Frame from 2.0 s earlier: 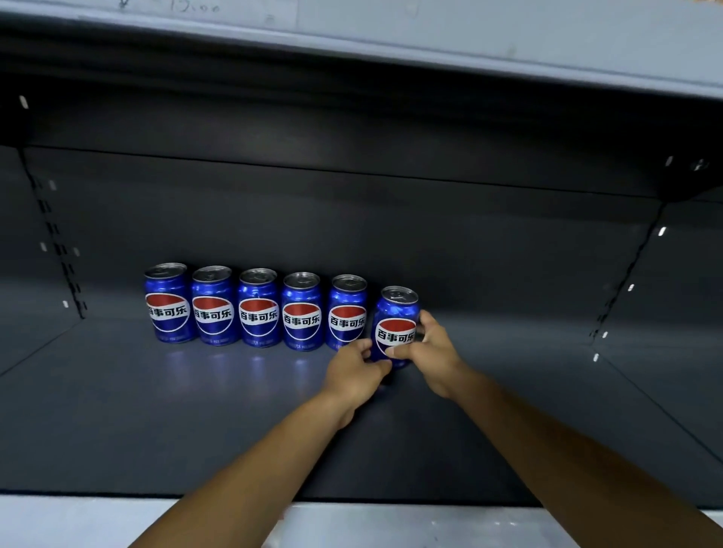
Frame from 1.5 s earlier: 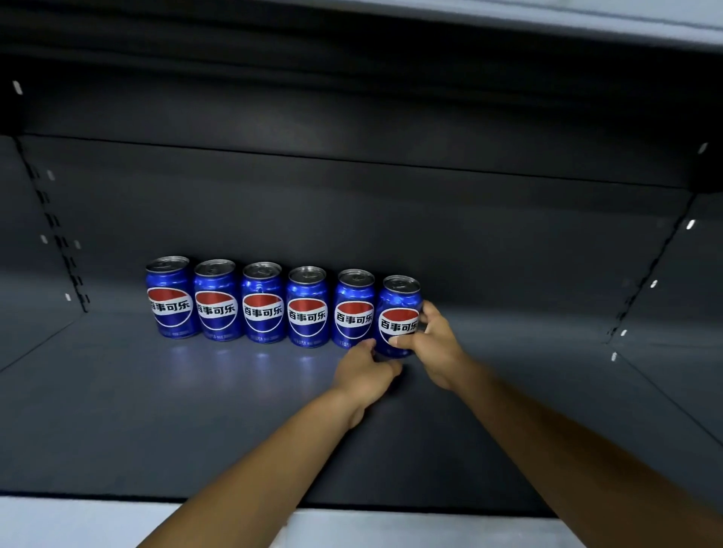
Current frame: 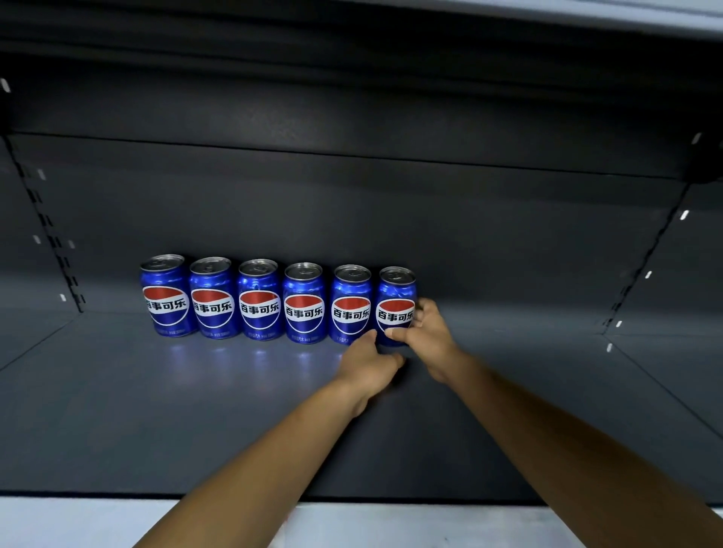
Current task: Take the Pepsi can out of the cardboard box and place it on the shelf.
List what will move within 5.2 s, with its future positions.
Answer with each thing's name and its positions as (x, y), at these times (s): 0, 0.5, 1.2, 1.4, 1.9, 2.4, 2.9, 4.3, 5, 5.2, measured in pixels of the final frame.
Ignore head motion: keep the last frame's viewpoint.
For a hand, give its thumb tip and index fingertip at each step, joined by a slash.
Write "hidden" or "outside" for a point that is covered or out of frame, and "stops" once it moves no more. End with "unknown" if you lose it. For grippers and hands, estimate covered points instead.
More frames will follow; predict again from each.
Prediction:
left hand: (399, 357)/(397, 338) (413, 365)/(406, 353) (631, 446)/(592, 417) (713, 517)/(665, 485) outside outside outside outside outside outside
right hand: (388, 336)/(406, 302) (421, 333)/(440, 316) (646, 450)/(626, 429) (708, 510)/(683, 487) outside outside outside outside outside outside

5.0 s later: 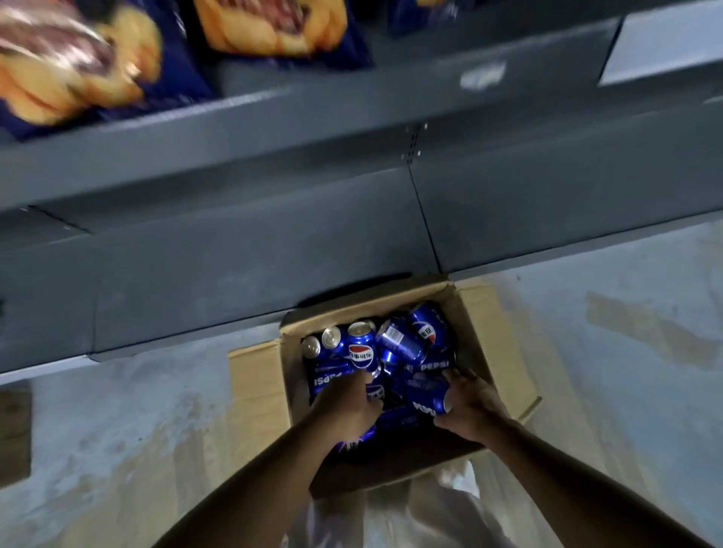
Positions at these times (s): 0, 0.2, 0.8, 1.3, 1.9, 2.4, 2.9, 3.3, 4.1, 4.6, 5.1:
left hand: (381, 397)/(371, 377) (374, 390)/(361, 351) (330, 359)/outside unknown

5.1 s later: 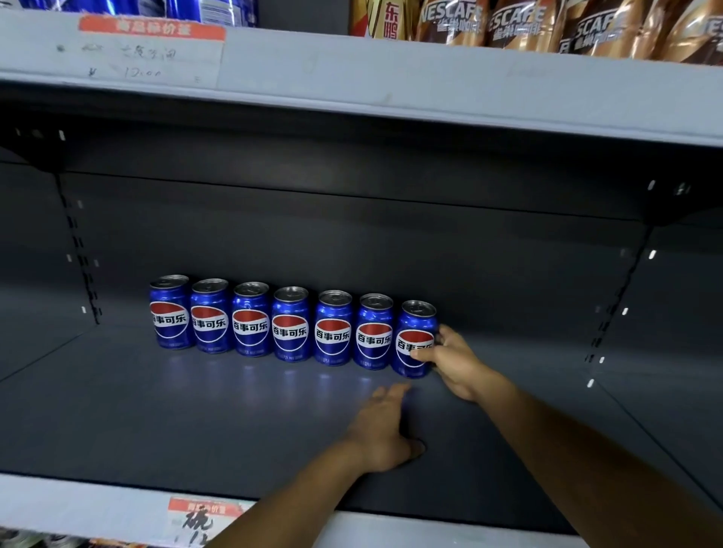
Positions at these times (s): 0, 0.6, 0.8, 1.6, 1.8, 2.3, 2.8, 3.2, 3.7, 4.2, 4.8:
left hand: (425, 440)/(412, 376) (425, 441)/(413, 378) (425, 443)/(413, 380) (425, 442)/(413, 390) (426, 448)/(414, 398) (512, 496)/(515, 472) outside outside outside outside outside
right hand: (409, 356)/(414, 330) (412, 352)/(421, 328) (413, 351)/(423, 328) (431, 393)/(443, 370) (453, 414)/(456, 392) (563, 485)/(549, 473) outside outside outside outside outside

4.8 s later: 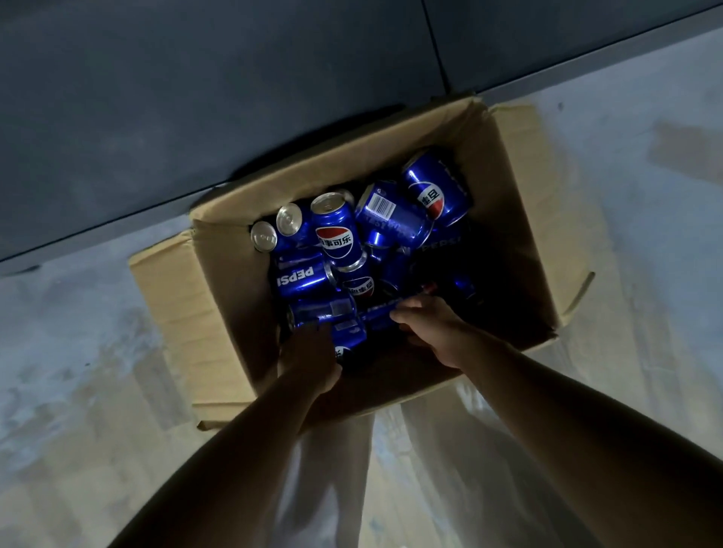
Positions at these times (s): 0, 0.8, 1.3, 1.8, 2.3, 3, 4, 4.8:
left hand: (339, 364)/(326, 324) (350, 354)/(322, 310) (392, 341)/(347, 293) unknown
right hand: (392, 313)/(389, 312) (404, 312)/(405, 304) (428, 280)/(417, 271) unknown

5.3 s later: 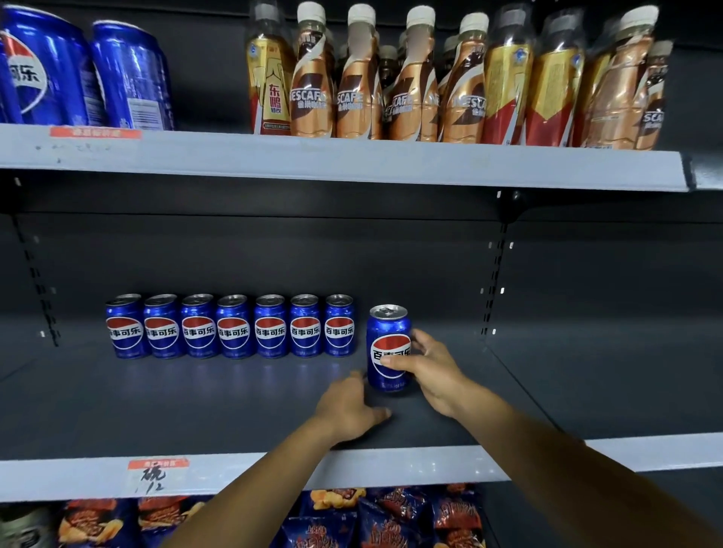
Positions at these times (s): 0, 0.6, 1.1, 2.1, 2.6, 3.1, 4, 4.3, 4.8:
blue Pepsi can: (390, 348) (380, 336) (375, 332) (373, 324) (372, 324) (373, 324) (375, 329) (375, 329) hidden
left hand: (392, 410)/(374, 374) (377, 425)/(362, 403) (380, 428)/(360, 395) (378, 430)/(362, 396) (379, 429)/(362, 394) (378, 429)/(359, 398) (433, 427)/(437, 429) (490, 535)/(492, 535) outside
right hand: (378, 363)/(388, 333) (370, 347)/(379, 325) (366, 344)/(375, 322) (364, 336)/(377, 319) (365, 336)/(375, 319) (366, 346)/(382, 334) (434, 427)/(428, 423) (494, 527)/(482, 526) outside

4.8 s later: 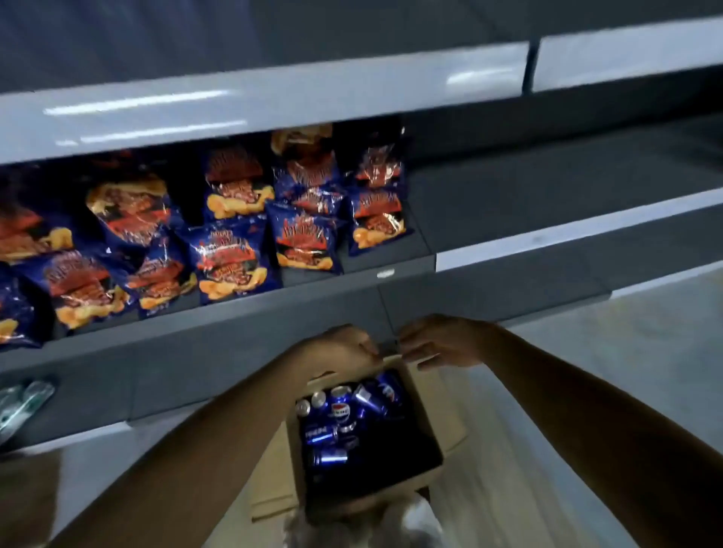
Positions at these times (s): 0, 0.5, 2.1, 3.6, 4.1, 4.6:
blue Pepsi can: (369, 401) (369, 401) (366, 413) (394, 345) (413, 288) (405, 97)
left hand: (383, 361)/(378, 363) (343, 411)/(336, 414) (332, 446)/(329, 439) (359, 345)/(349, 366) (382, 269)/(383, 314) (384, 120)/(409, 172)
right hand: (401, 344)/(395, 340) (395, 399)/(393, 402) (372, 402)/(368, 407) (407, 333)/(387, 337) (452, 289)/(407, 270) (435, 76)/(351, 42)

